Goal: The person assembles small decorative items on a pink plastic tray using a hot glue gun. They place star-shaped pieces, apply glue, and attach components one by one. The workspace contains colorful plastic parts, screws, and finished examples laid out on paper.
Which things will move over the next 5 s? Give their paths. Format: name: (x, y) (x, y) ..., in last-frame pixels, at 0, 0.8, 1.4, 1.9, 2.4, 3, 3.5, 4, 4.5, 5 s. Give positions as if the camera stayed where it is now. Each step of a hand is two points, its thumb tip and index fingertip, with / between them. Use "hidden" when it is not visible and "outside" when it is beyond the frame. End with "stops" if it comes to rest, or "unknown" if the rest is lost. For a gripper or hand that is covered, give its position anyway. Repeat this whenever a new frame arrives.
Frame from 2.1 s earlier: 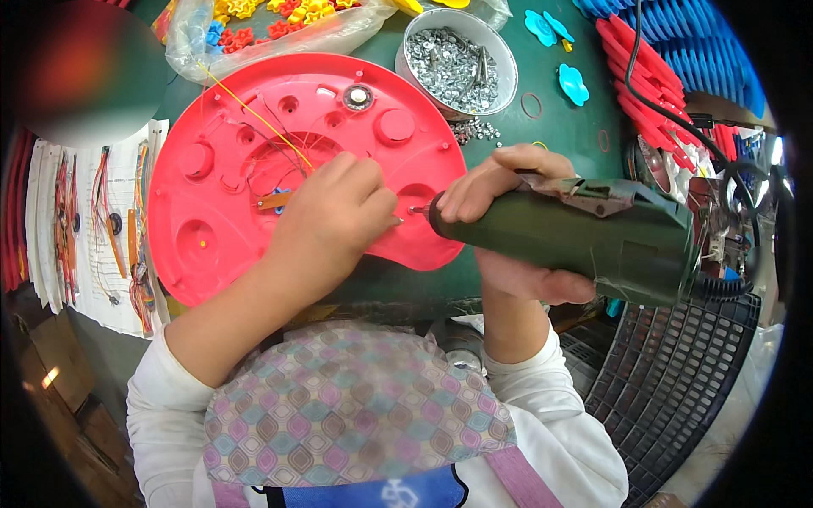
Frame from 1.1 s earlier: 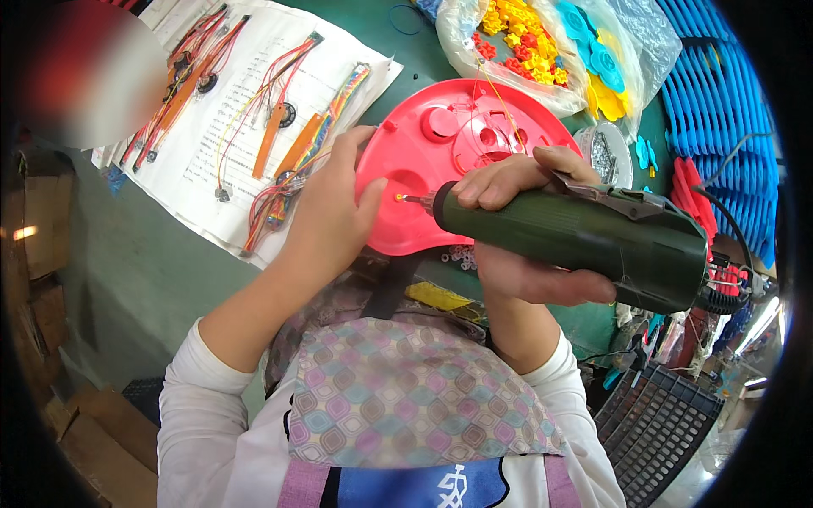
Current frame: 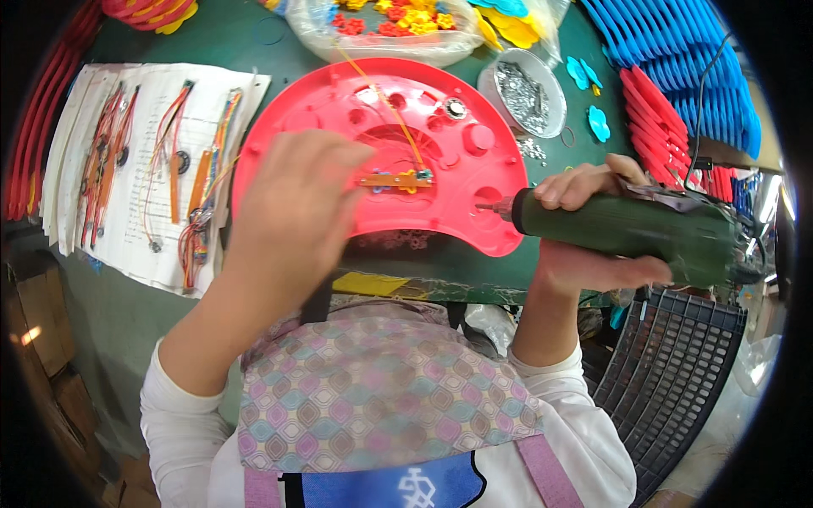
green electric screwdriver: (622, 231) (658, 221) (641, 223) (642, 140) (658, 148) (661, 142) (642, 128) (629, 111) (624, 117) (616, 86)
left hand: (348, 194)/(365, 150) (507, 163)/(503, 158) (478, 206)/(485, 193) (505, 108)/(511, 101) (508, 115)/(512, 107) (510, 114)/(508, 102) (457, 117)/(449, 104) (443, 120)/(437, 105) (438, 119)/(440, 108) (439, 121)/(437, 112)
right hand: (666, 304)/(613, 144) (684, 286)/(661, 175) (660, 298)/(639, 177) (651, 159)/(610, 95) (677, 210)/(650, 111) (679, 196)/(644, 101) (675, 206)/(635, 85) (669, 200)/(620, 69) (656, 190)/(605, 77) (647, 154)/(562, 56)

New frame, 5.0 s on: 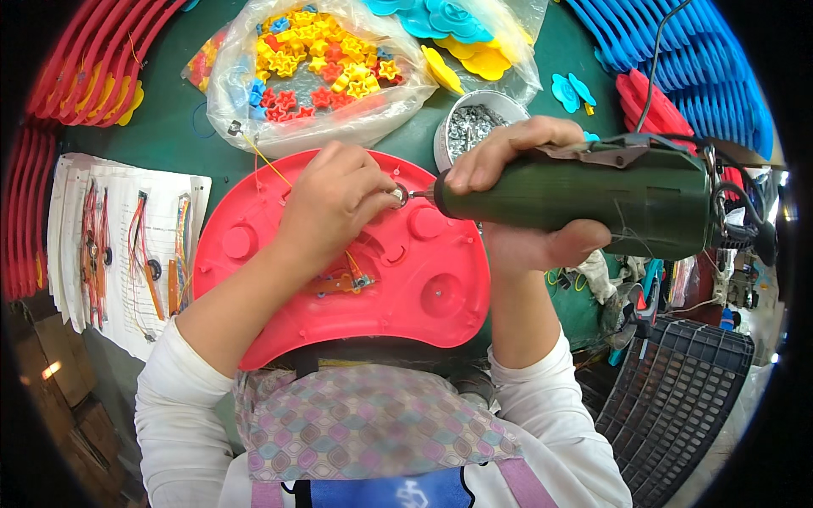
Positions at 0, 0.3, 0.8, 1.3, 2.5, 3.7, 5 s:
green electric screwdriver: (574, 197) (579, 204) (555, 216) (539, 200) (608, 247) (597, 208) (597, 208)
left hand: (388, 199)/(384, 189) (386, 200)/(393, 182) (374, 202)/(389, 172) (371, 207)/(365, 191) (294, 188)/(306, 172) (299, 247)/(291, 240) (310, 245)/(316, 228)
right hand: (622, 264)/(515, 119) (635, 284)/(523, 93) (632, 310)/(538, 98) (624, 270)/(513, 99) (638, 237)/(601, 203) (350, 244)/(362, 230) (368, 209)/(362, 193)

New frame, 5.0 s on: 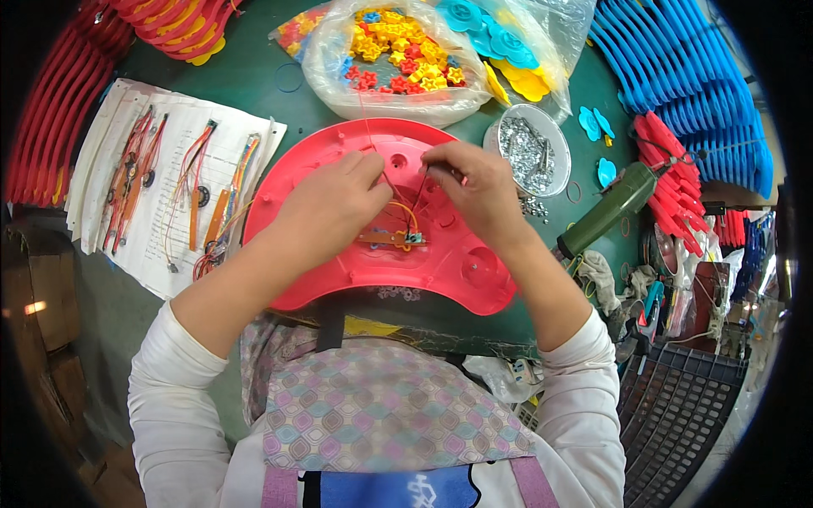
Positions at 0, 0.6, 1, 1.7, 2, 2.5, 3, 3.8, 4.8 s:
pink plastic tray: (386, 210) (386, 210) (386, 210) (386, 210) (386, 210) (389, 217) (347, 115) hidden hidden
circuit board with wires: (391, 237) (395, 238) (397, 240) (395, 240) (394, 243) (390, 247) (384, 164) hidden hidden
yellow plastic flower: (495, 84) (495, 84) (495, 84) (495, 84) (495, 84) (495, 84) (495, 84) (503, 80) (464, 92)
blue plastic flower: hidden hidden hidden hidden hidden hidden hidden (520, 39) (499, 48)
left hand: (366, 205)/(375, 191) (352, 184)/(361, 175) (358, 181)/(364, 173) (355, 177)/(364, 157) (356, 175)/(368, 147) (357, 184)/(380, 147) (189, 111)/(201, 83) unknown
right hand: (425, 183)/(423, 168) (436, 194)/(441, 189) (409, 159)/(393, 146) (407, 166)/(404, 157) (424, 176)/(410, 162) (415, 288)/(404, 264) (414, 241)/(409, 220) (448, 124)/(451, 102) (496, 48)/(501, 44)

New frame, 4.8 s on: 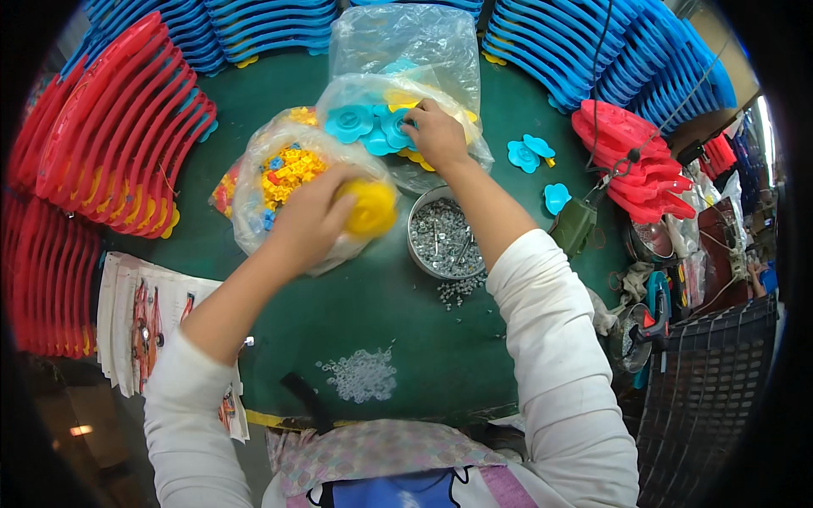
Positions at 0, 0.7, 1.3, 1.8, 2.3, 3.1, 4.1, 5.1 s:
pink plastic tray: hidden (643, 161) (656, 157) (656, 152) (518, 374) (357, 329) (341, 329) (337, 322)
yellow plastic flower: (367, 207) (301, 359) (271, 370) (291, 386) (298, 431) hidden hidden hidden
blue plastic flower: (401, 128) (377, 318) (430, 347) (430, 347) hidden hidden hidden hidden
left hand: (350, 202)/(355, 183) (282, 354)/(287, 333) (242, 366)/(238, 350) (305, 378)/(305, 367) (368, 425)/(383, 367) (267, 369)/(247, 338) (276, 362)/(254, 340) (320, 392)/(313, 382)
right hand: (402, 128)/(406, 120) (383, 321)/(385, 309) (619, 150)/(633, 139) (636, 175)/(646, 166) (403, 468)/(395, 453) (446, 333)/(455, 295) (457, 324)/(459, 290) (448, 314)/(463, 265)

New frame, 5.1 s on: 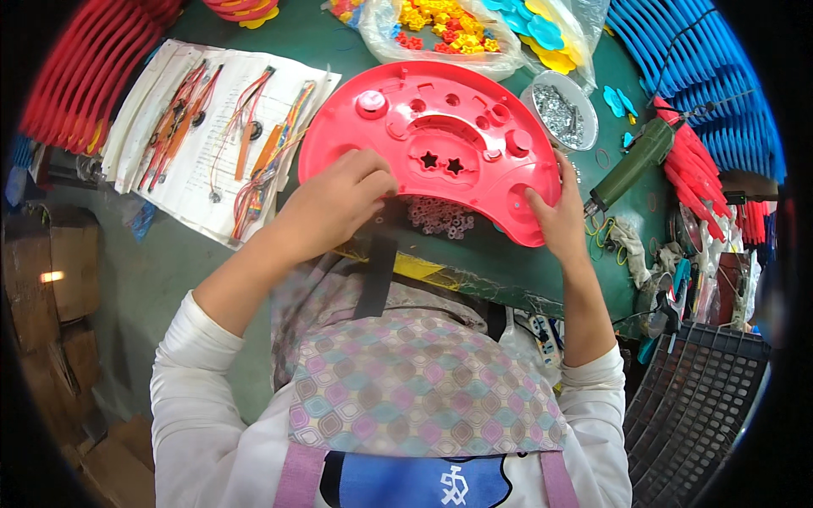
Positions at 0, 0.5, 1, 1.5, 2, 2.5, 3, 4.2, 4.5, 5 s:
small blue star: hidden hidden hidden hidden hidden (427, 83) hidden (414, 162) (416, 162) (426, 163)
small yellow star: hidden hidden hidden hidden hidden (448, 78) (454, 158) hidden hidden (444, 162)
left hand: (381, 213)/(384, 193) (376, 226)/(370, 223) (410, 171)/(412, 156) (415, 177)/(418, 165) (413, 170)/(417, 159) (398, 151)/(400, 141) (428, 159)/(433, 149) (396, 149)/(399, 138) (392, 146)/(395, 135) (425, 158)/(427, 152)
right hand: (527, 190)/(554, 151) (511, 130)/(524, 96) (406, 25)/(416, 8) (392, 36)/(393, 35) (387, 33)/(392, 28) (426, 92)/(427, 77) (454, 179)/(457, 157) (420, 177)/(419, 163) (431, 180)/(427, 170) (451, 173)/(453, 159)

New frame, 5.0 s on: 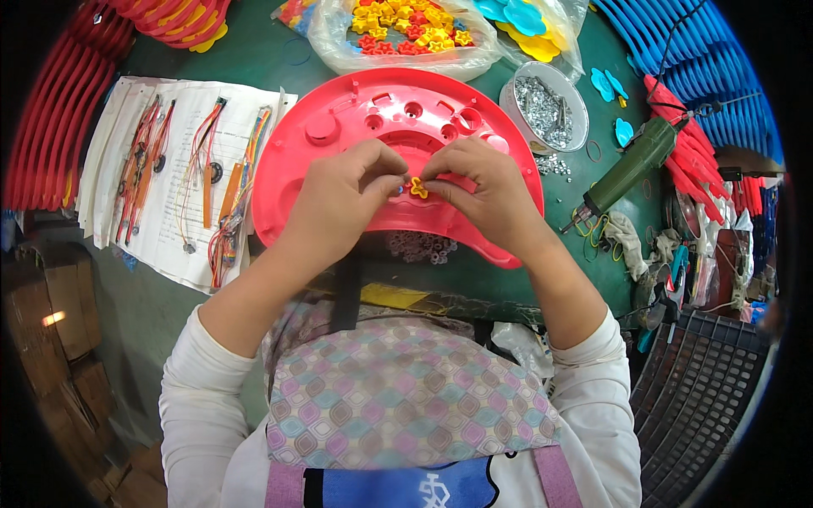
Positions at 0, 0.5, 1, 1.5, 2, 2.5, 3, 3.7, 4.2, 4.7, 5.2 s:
green electric screwdriver: (631, 168) (631, 168) (631, 168) (631, 168) (647, 168) (586, 280) (596, 275) (644, 276) (644, 262) (628, 239) (638, 233)
left hand: (398, 182)/(399, 174) (390, 186)/(396, 173) (381, 183)/(381, 171) (375, 182)/(372, 172) (388, 194)/(387, 174) (401, 225)/(405, 216) (419, 254)/(423, 239) (484, 230)/(487, 224) (493, 221)/(499, 213) (479, 216)/(484, 209) (480, 213)/(506, 194)
right hand: (429, 193)/(429, 178) (431, 191)/(430, 181) (426, 187)/(431, 179) (595, 154)/(622, 143) (665, 168)/(640, 149) (609, 338)/(541, 193) (635, 339)/(583, 194) (668, 350)/(657, 200) (656, 337)/(636, 195) (636, 296)/(598, 179) (665, 292)/(619, 156)

